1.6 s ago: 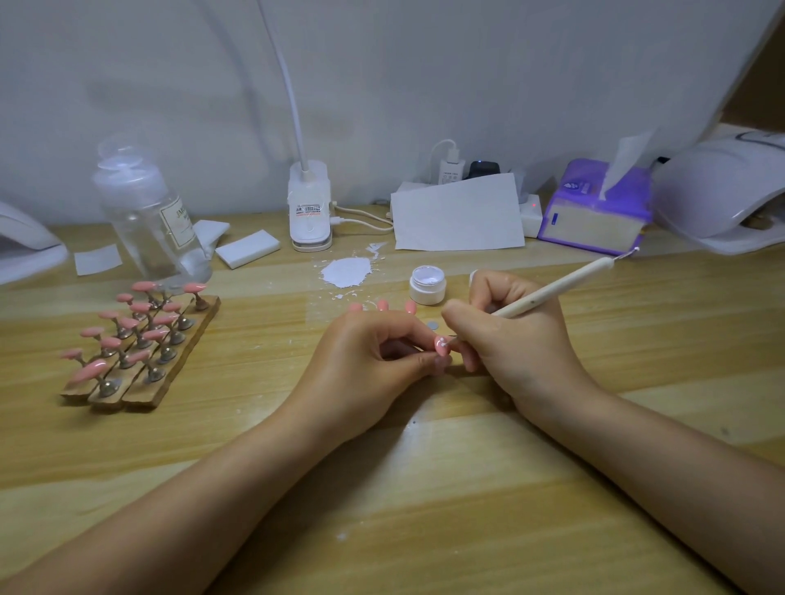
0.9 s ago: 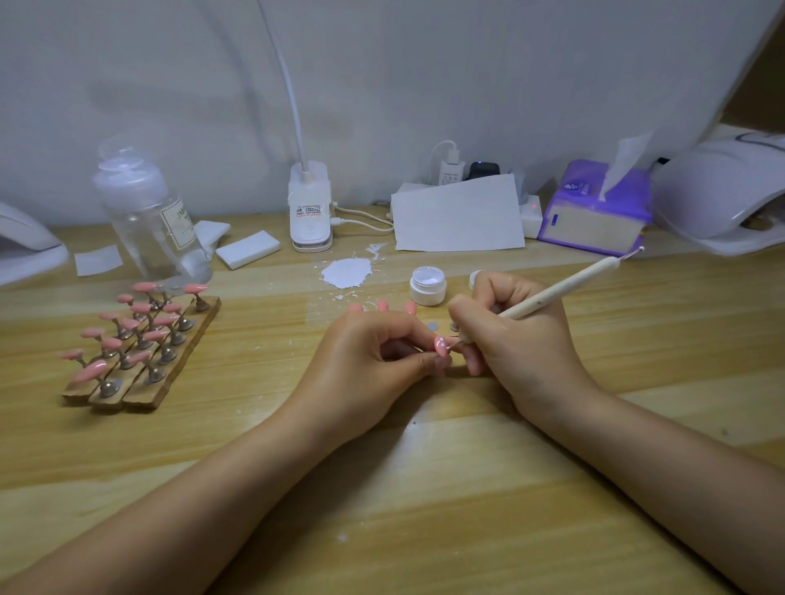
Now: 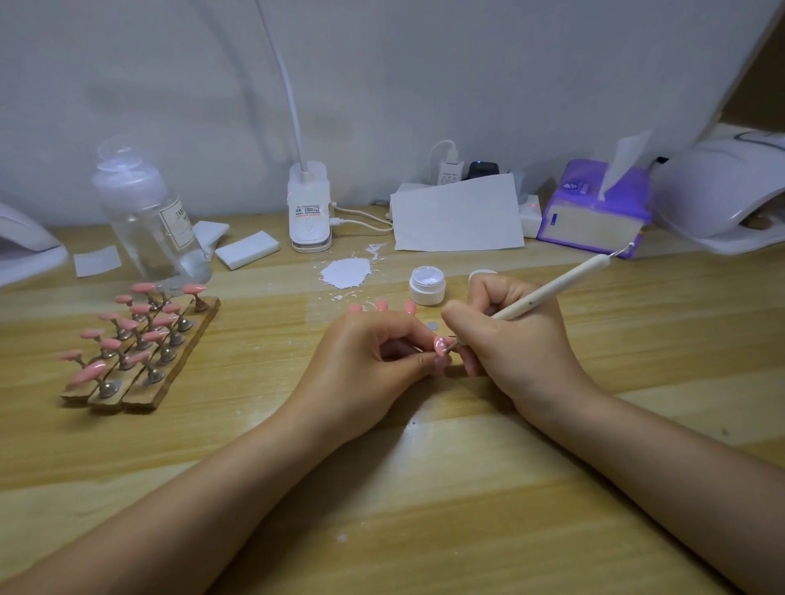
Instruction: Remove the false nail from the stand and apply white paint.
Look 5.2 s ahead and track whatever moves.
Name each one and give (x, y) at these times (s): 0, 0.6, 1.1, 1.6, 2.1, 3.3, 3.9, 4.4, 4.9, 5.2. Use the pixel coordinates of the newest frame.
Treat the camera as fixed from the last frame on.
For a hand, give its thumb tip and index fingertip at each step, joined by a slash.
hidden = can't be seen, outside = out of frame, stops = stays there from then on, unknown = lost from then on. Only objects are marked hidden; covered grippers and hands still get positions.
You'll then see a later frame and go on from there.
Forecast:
white dotting tool: (542, 293) (565, 310) (552, 306) (547, 304) stops
right hand: (441, 315)/(478, 332) (437, 278)/(477, 289) (440, 304)/(493, 316) (437, 311)/(488, 320) stops

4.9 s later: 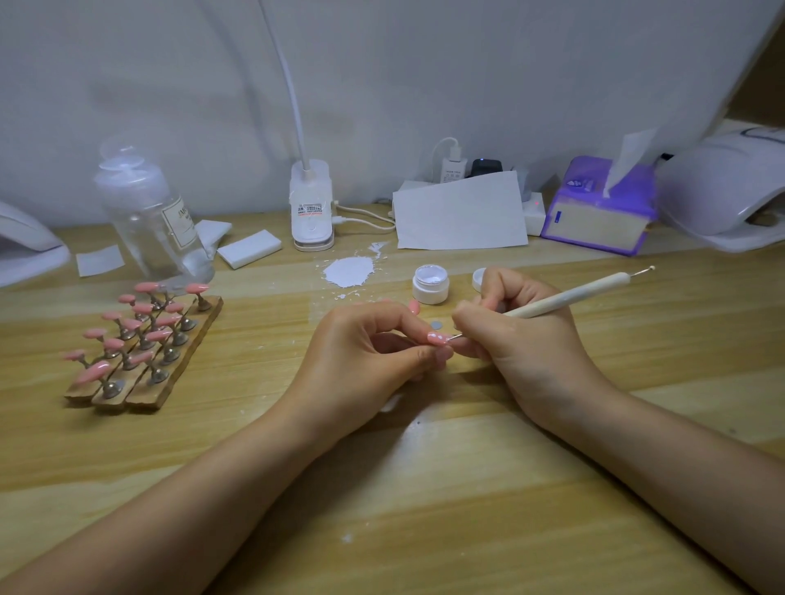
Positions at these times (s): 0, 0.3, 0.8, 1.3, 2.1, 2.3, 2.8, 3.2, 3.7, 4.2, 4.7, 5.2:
white dotting tool: (551, 303) (550, 303) (613, 321) (524, 350) (508, 326) (512, 317) (564, 297) (588, 220) (492, 237) (485, 235) (485, 237) (581, 263)
pink false nail on metal holder: (437, 339) (436, 338) (443, 330) (432, 314) (436, 303) stops
pink false nail on metal holder: (413, 307) (413, 307) (413, 307) (413, 307) (413, 307) (413, 306) (423, 320) (453, 344) (448, 340) (447, 341) (445, 343) (438, 341)
left hand: (452, 357)/(450, 357) (453, 357)/(451, 357) (451, 346)/(458, 341) (444, 334)/(454, 321) (434, 327)/(416, 282) (426, 317)/(417, 307) (418, 311)/(416, 318) (460, 357)/(460, 359) (454, 347)/(465, 349) (457, 349)/(466, 351) (450, 348)/(457, 357) (445, 352)/(455, 353)
right hand: (444, 313)/(491, 324) (443, 314)/(492, 322) (528, 225)/(470, 287) (424, 327)/(467, 297) (427, 308)/(459, 292) (427, 299)/(453, 278) (508, 223)/(484, 250) (508, 175)/(510, 202) (443, 220)/(475, 253) (436, 227)/(466, 257) (436, 225)/(465, 256) (446, 186)/(463, 241)

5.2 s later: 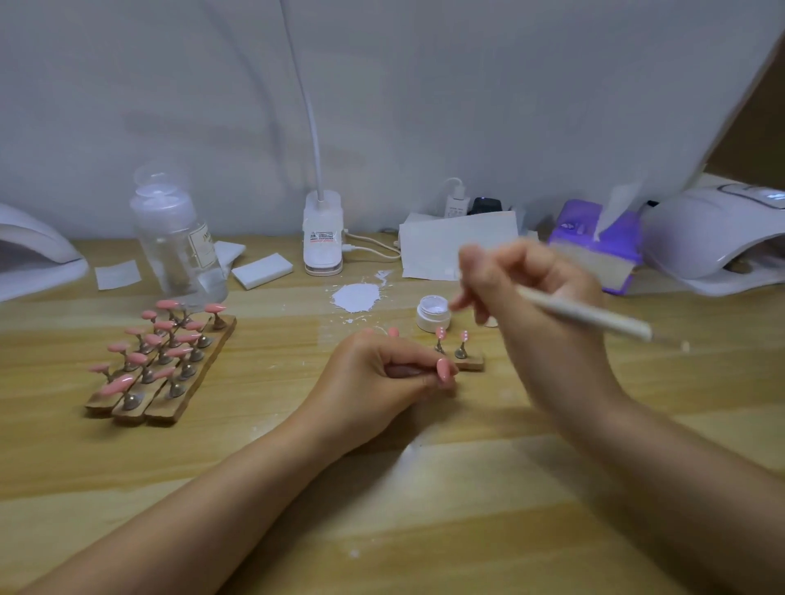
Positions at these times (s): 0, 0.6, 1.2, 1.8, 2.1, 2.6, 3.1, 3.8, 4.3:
white dotting tool: (574, 310) (559, 344) (554, 340) stops
left hand: (447, 380)/(457, 381) (448, 378)/(475, 366) (457, 381)/(475, 361) stops
right hand: (460, 237)/(472, 284) (445, 322)/(497, 354) (448, 339)/(496, 359) stops

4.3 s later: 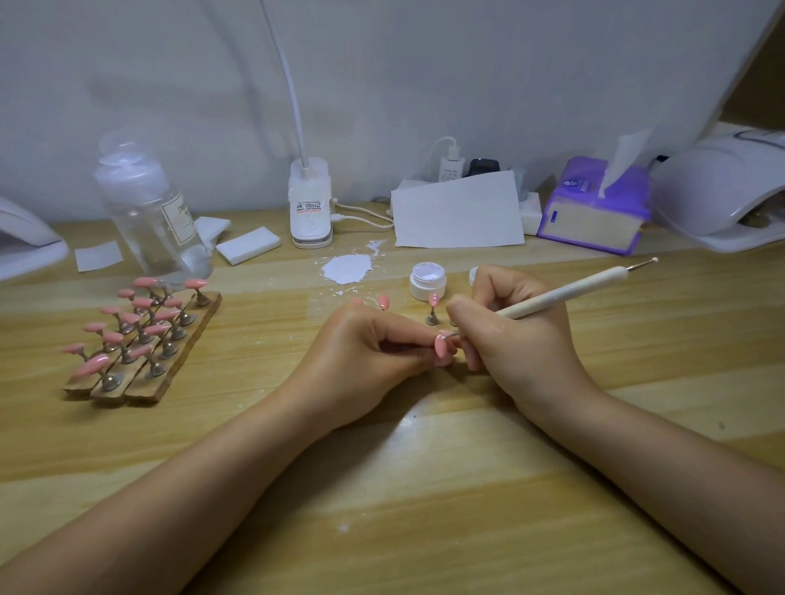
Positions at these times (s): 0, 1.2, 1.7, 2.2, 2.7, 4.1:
white dotting tool: (552, 297) (566, 324) (553, 307) stops
left hand: (455, 349)/(472, 324) (457, 336)/(469, 329) (462, 347)/(477, 333) (462, 344)/(478, 336) stops
right hand: (442, 304)/(484, 324) (434, 304)/(475, 309) (439, 304)/(493, 320) stops

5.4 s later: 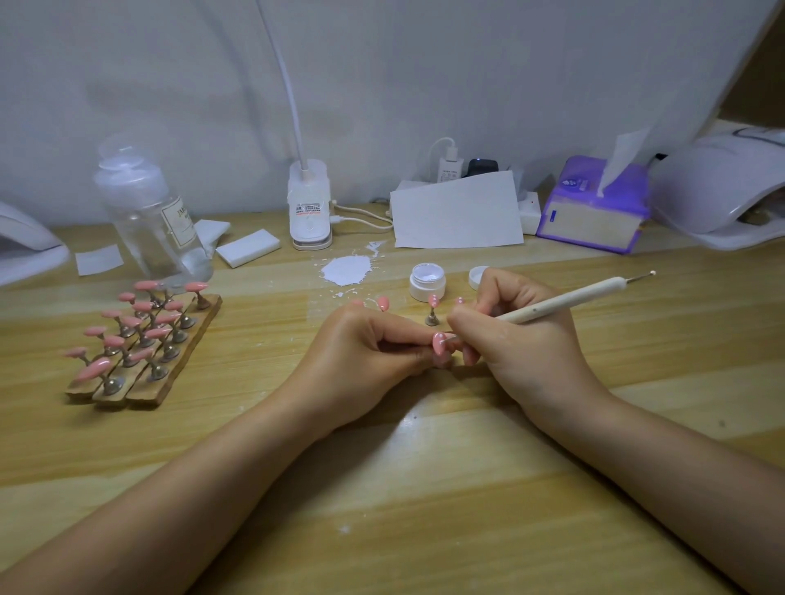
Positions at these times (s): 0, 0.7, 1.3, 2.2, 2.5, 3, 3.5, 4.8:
white dotting tool: (549, 305) (550, 305) (550, 305) (550, 305) (612, 253) (466, 215) (546, 217) (554, 313)
left hand: (459, 349)/(475, 337) (461, 349)/(479, 340) (460, 347)/(480, 341) (461, 347)/(474, 331) (448, 341)/(459, 336) (449, 342)/(459, 340) (448, 346)/(458, 334) (451, 347)/(460, 340)
right hand: (440, 312)/(486, 324) (438, 310)/(489, 322) (441, 314)/(485, 324) (440, 308)/(487, 325) (477, 212)/(524, 261) (420, 247)/(445, 248) (439, 208)/(480, 234) (440, 330)/(489, 335)

